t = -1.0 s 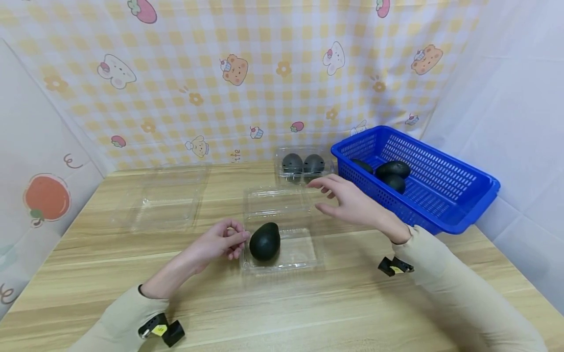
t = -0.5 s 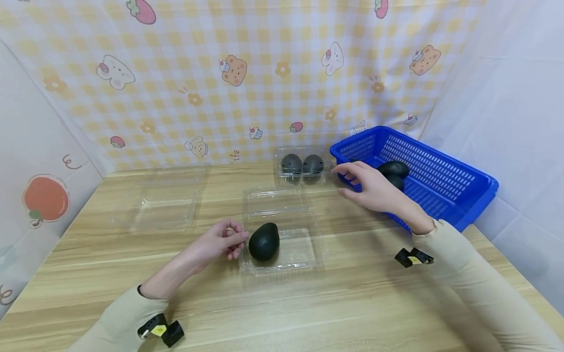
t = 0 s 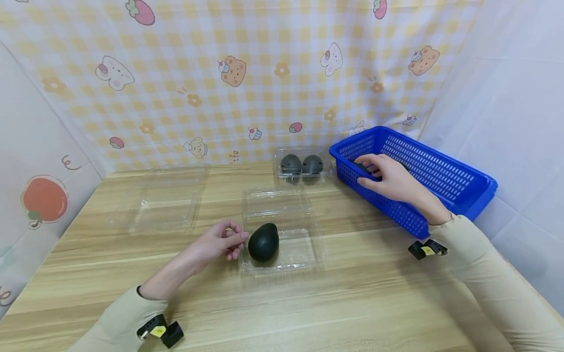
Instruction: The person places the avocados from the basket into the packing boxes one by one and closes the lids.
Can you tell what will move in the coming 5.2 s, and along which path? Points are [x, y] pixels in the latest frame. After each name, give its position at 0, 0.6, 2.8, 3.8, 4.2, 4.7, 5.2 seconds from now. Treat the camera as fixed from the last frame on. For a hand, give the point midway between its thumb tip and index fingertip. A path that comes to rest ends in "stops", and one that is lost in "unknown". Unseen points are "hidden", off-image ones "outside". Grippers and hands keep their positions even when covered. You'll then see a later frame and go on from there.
dark green avocado: [393, 184] [393, 184] [395, 184] [396, 173] [389, 172] [379, 172] [364, 180]
right hand: [356, 171] [374, 168] [389, 192] [381, 172] [376, 170] [367, 172] [351, 180]

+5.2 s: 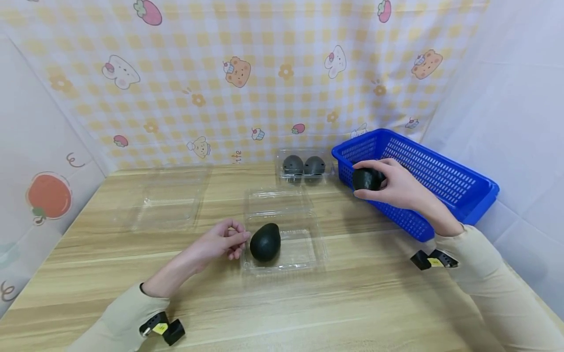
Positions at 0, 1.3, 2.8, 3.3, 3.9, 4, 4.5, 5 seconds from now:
dark green avocado: [367, 181] [301, 230] [292, 244] stops
right hand: [353, 182] [285, 235] [273, 246] [279, 235] [286, 216] [289, 213] [302, 202] [308, 206]

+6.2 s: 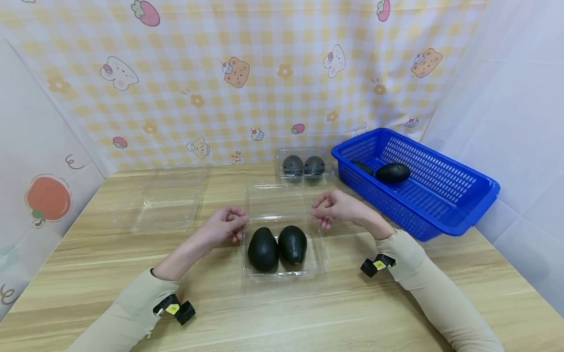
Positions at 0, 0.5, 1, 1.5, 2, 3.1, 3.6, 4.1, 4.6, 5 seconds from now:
dark green avocado: [293, 244] [292, 248] [292, 248] [292, 245] [291, 241] [288, 234] stops
clear plastic clamshell box: [281, 238] [281, 239] [282, 238] [281, 233] [280, 228] [279, 223] [279, 229] stops
dark green avocado: [263, 249] [262, 252] [262, 252] [262, 249] [262, 245] [260, 239] [259, 237] stops
left hand: [242, 218] [242, 220] [242, 220] [242, 218] [239, 216] [237, 210] [235, 210] [233, 207] [234, 207] [236, 214]
right hand: [310, 213] [311, 214] [311, 213] [311, 211] [312, 207] [309, 203] [308, 204] [311, 201] [310, 200] [309, 211]

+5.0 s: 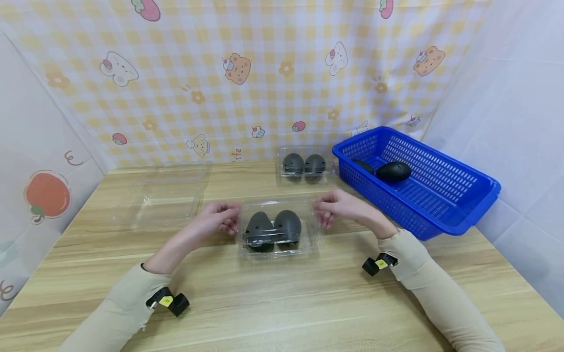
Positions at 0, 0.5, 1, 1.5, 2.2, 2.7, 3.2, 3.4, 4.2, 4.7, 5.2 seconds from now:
dark green avocado: [287, 228] [287, 226] [286, 218] [285, 211] [284, 207] [284, 207] [284, 207] [283, 206] [283, 205] [276, 204] [266, 202]
clear plastic clamshell box: [279, 228] [278, 227] [278, 220] [277, 213] [277, 209] [276, 209] [276, 209] [276, 209] [275, 208] [268, 206] [258, 204]
dark green avocado: [259, 232] [259, 230] [259, 222] [259, 215] [258, 211] [259, 210] [258, 210] [258, 210] [258, 208] [251, 207] [240, 205]
left hand: [236, 212] [237, 214] [237, 209] [236, 207] [238, 216] [239, 228] [241, 230] [242, 231] [241, 230] [235, 227] [225, 224]
right hand: [310, 209] [310, 213] [310, 208] [310, 202] [311, 211] [310, 223] [310, 223] [310, 222] [309, 221] [301, 220] [289, 219]

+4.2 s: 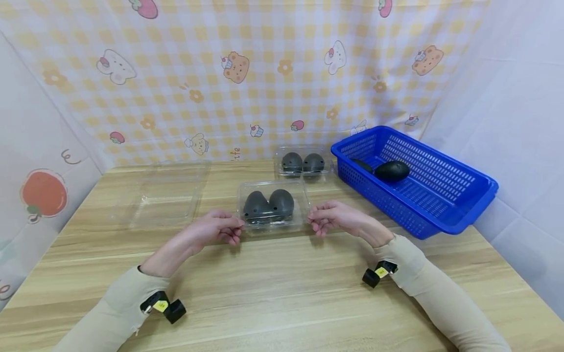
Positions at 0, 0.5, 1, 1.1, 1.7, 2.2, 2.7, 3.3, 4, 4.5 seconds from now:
dark green avocado: [281, 204] [275, 203] [264, 201] [262, 200] [253, 195] [250, 191] [251, 183] [252, 176] [252, 170] [252, 167]
clear plastic clamshell box: [273, 207] [267, 206] [256, 203] [254, 202] [243, 197] [241, 192] [241, 184] [242, 177] [242, 170] [242, 167]
dark green avocado: [256, 207] [249, 206] [239, 204] [237, 203] [227, 199] [226, 193] [227, 185] [228, 178] [229, 172] [230, 169]
left hand: [239, 229] [233, 226] [223, 223] [221, 223] [211, 217] [209, 209] [210, 200] [213, 192] [213, 182] [213, 179]
right hand: [307, 220] [300, 219] [287, 218] [285, 217] [272, 212] [268, 206] [267, 197] [266, 187] [264, 179] [264, 175]

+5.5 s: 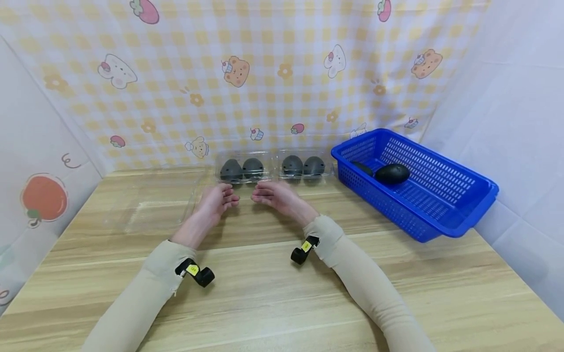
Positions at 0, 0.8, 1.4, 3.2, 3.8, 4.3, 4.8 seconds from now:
empty clear plastic clamshell box: [159, 201] [159, 201] [159, 201] [156, 205] [156, 207] [157, 212] [159, 218]
left hand: [226, 185] [220, 186] [196, 179] unknown
right hand: [253, 186] [237, 191] [224, 193] [181, 210] [180, 213] [186, 212] [190, 217]

